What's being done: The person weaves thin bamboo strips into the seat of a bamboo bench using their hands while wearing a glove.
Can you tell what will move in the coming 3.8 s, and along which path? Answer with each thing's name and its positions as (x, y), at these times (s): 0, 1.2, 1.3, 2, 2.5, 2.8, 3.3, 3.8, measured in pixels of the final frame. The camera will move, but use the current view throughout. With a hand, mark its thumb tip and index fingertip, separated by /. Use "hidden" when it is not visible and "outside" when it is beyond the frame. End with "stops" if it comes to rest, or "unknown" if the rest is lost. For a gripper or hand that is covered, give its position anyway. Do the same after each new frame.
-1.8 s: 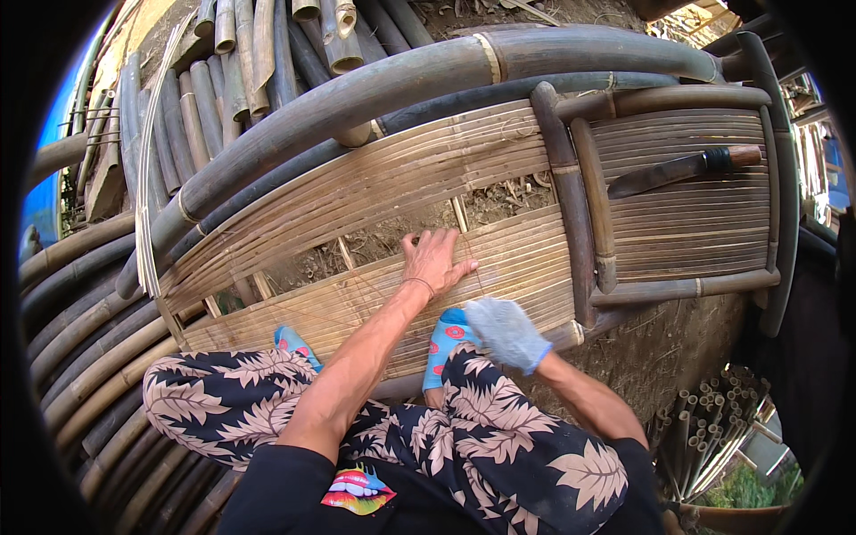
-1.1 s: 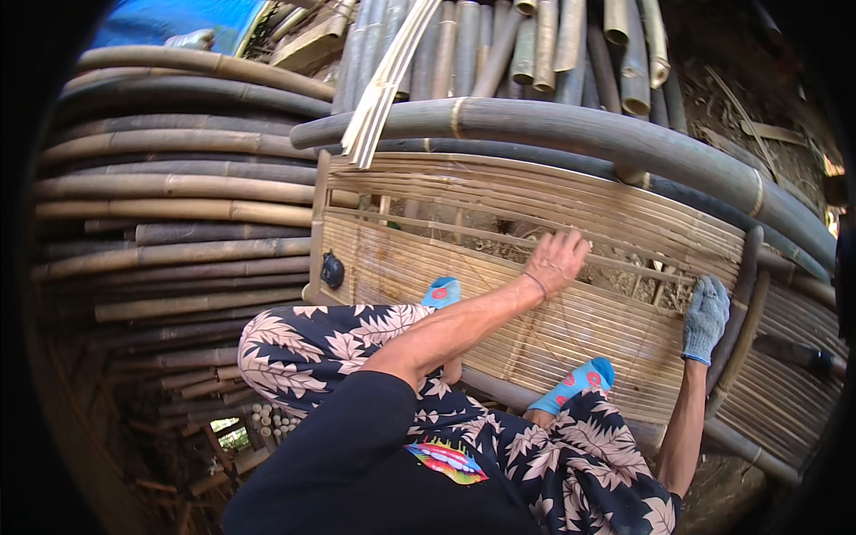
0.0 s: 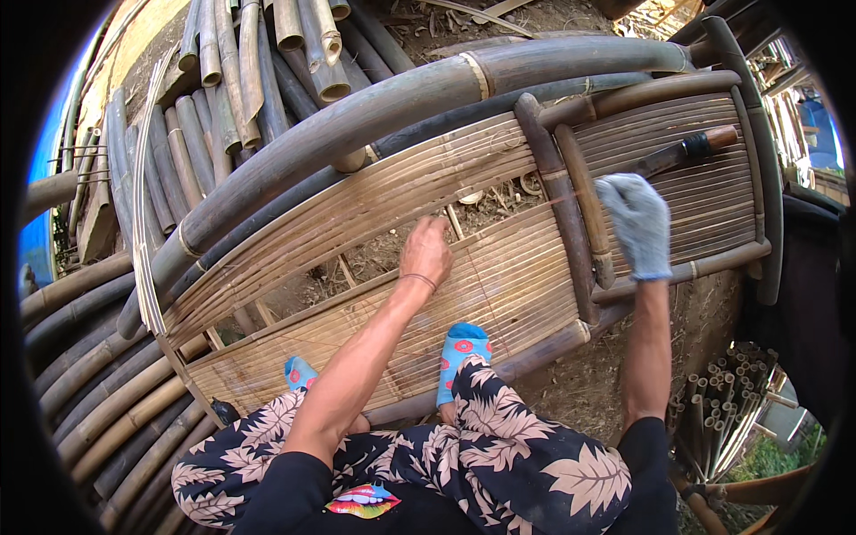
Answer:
left hand: (437, 240)/(443, 223) (446, 239)/(445, 242) (444, 239)/(443, 242) (434, 239)/(430, 222) (416, 255)/(409, 255) (444, 246)/(436, 259) (442, 251)/(437, 256) (437, 255)/(434, 259)
right hand: (596, 187)/(599, 187) (650, 303)/(637, 302) (624, 296)/(616, 294) (454, 231)/(455, 230) (452, 237)/(445, 235) (444, 248)/(430, 237) (524, 323)/(540, 328) (496, 221)/(500, 231)

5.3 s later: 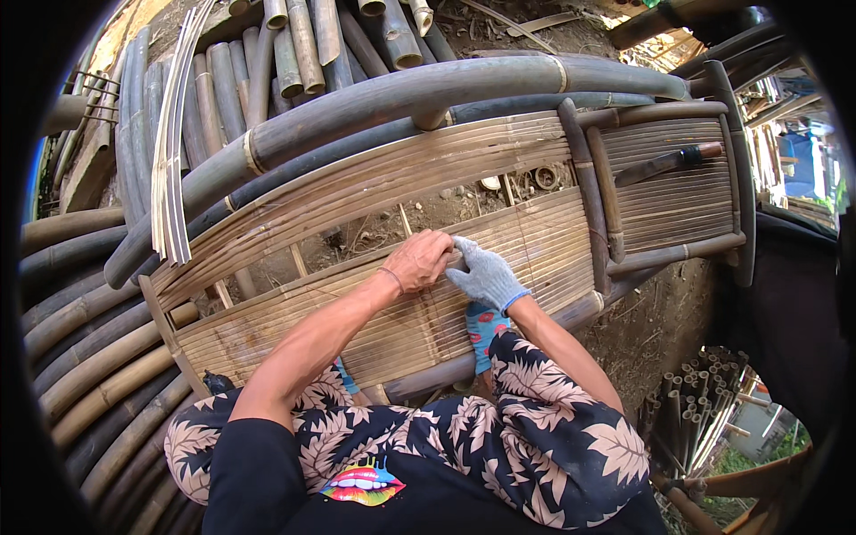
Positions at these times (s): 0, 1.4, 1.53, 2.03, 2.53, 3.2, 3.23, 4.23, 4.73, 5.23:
left hand: (448, 260)/(451, 247) (407, 255)/(397, 231) (417, 256)/(400, 236) (413, 255)/(407, 240) (411, 255)/(410, 259) (409, 253)/(408, 250) (402, 253)/(403, 245) (346, 283)/(345, 277) (297, 261)/(302, 252) (315, 267)/(317, 268)
right hand: (449, 272)/(454, 249) (517, 334)/(518, 333) (532, 342)/(534, 333) (441, 269)/(455, 272) (463, 195)/(469, 220) (483, 289)/(478, 279) (488, 276)/(484, 274) (348, 306)/(350, 265) (429, 219)/(437, 220) (341, 264)/(341, 254)

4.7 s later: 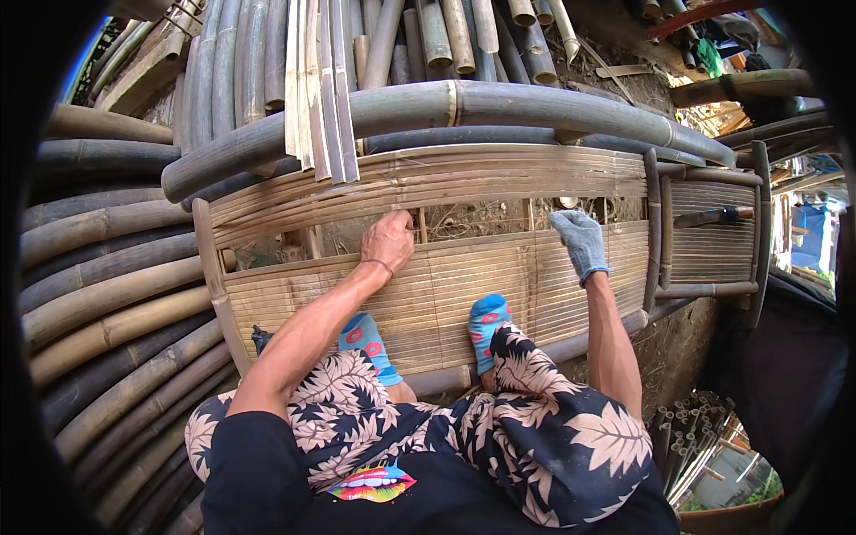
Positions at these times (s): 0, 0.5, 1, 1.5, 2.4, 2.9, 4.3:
left hand: (403, 225)/(407, 218) (410, 237)/(407, 238) (421, 266)/(411, 246) (422, 270)/(405, 251) (418, 254)/(414, 259) (424, 255)/(421, 256) (284, 300)/(274, 309)
right hand: (545, 216)/(545, 219) (438, 239)/(436, 230) (507, 318)/(509, 316) (462, 272)/(477, 254) (525, 152)/(524, 186) (454, 313)/(446, 303) (315, 295)/(294, 270)

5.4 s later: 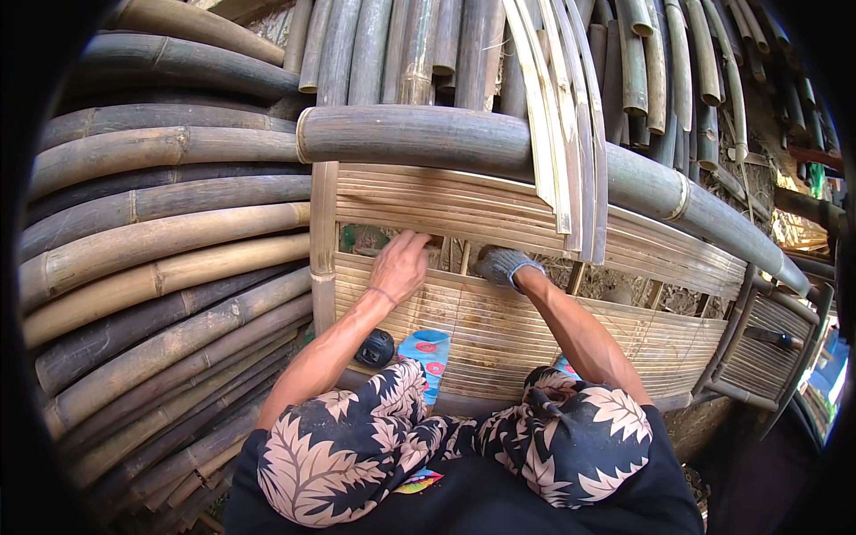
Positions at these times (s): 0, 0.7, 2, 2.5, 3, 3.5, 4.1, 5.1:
thin bamboo strip: (551, 254) (551, 254) (565, 246) (568, 283) (522, 262) (523, 266) (547, 283) (546, 276)
left hand: (425, 251)/(427, 235) (453, 304)/(442, 296) (402, 238)/(403, 229) (423, 253)/(421, 248) (431, 258)/(432, 249) (444, 262)/(444, 255) (451, 261)/(442, 252) (460, 268)/(454, 262)
right hand: (482, 269)/(487, 267) (475, 299)/(464, 286) (590, 273)/(595, 259) (605, 297)/(604, 296) (572, 289)/(584, 262) (553, 271)/(555, 269) (500, 266)/(488, 264) (535, 332)/(546, 342)

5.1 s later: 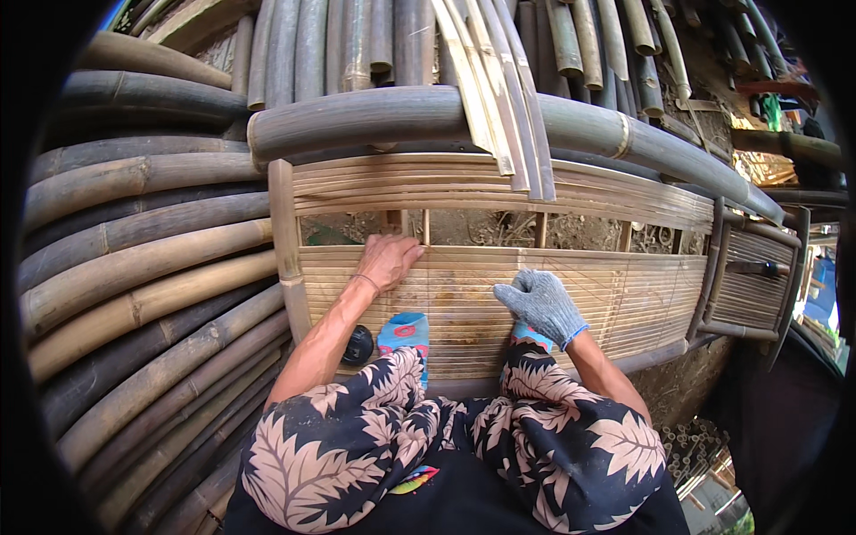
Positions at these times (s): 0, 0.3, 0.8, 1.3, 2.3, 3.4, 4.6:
left hand: (418, 251)/(412, 248) (422, 249)/(418, 243) (425, 252)/(419, 254) (427, 250)/(421, 252) (443, 332)/(454, 315) (507, 238)/(505, 232) (519, 251)/(504, 257)
right hand: (505, 298)/(518, 306) (501, 258)/(511, 272) (449, 306)/(472, 313) (467, 220)/(459, 235) (527, 296)/(519, 302) (654, 260)/(649, 265) (592, 346)/(603, 337)

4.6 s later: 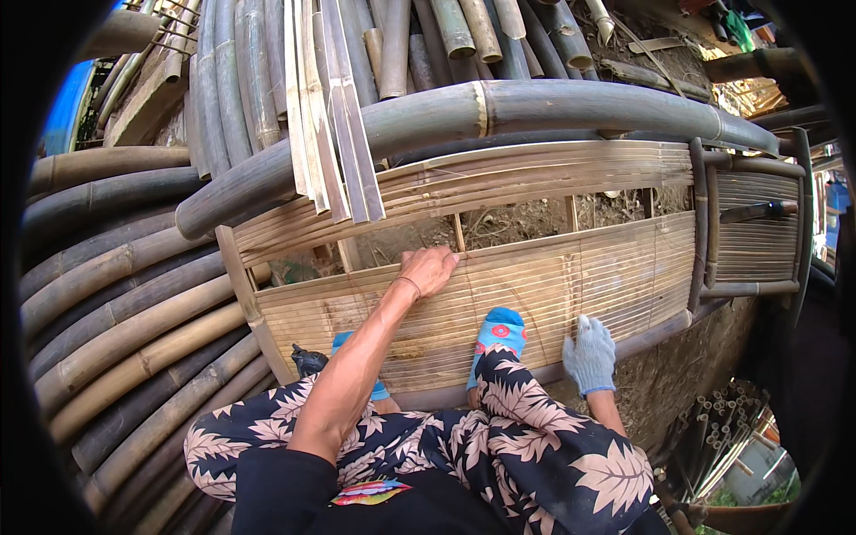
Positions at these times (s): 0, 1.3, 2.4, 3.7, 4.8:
left hand: (450, 256)/(441, 264) (448, 263)/(443, 271) (511, 282)/(516, 273) (542, 218)/(535, 210) (573, 240)/(563, 239)
right hand: (557, 340)/(570, 327) (513, 326)/(514, 321) (577, 247)/(577, 247) (671, 226)/(674, 229) (603, 265)/(598, 261)

